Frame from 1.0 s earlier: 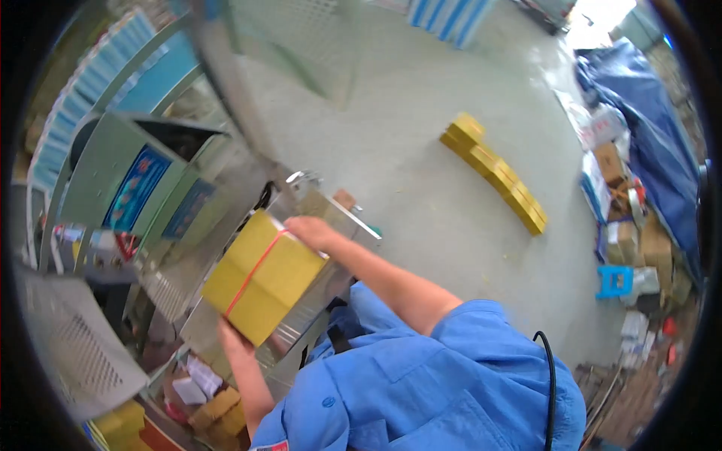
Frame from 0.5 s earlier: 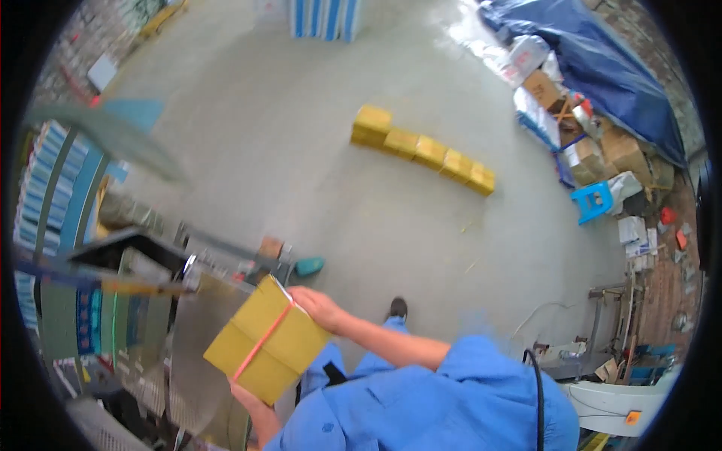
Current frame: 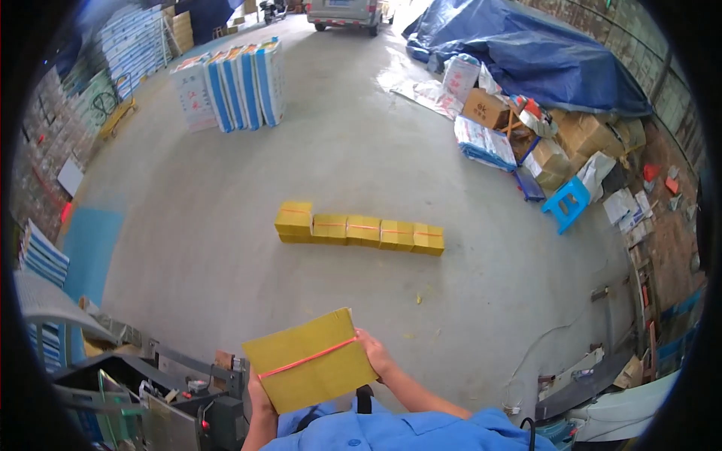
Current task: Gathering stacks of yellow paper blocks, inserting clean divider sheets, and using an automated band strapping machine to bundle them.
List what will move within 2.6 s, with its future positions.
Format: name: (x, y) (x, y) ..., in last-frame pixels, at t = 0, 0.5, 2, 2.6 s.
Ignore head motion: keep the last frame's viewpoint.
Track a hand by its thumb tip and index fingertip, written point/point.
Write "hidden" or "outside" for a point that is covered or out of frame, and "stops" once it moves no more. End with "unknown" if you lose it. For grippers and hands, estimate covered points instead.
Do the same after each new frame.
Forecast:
strapped yellow paper bundle: (310, 359) (343, 244) (332, 223) (313, 183)
left hand: (253, 360)/(267, 353) (293, 227)/(306, 231) (321, 231)/(311, 227) (312, 205)/(312, 206)
right hand: (357, 332)/(346, 328) (390, 238)/(377, 239) (355, 227)/(353, 231) (328, 197)/(324, 201)

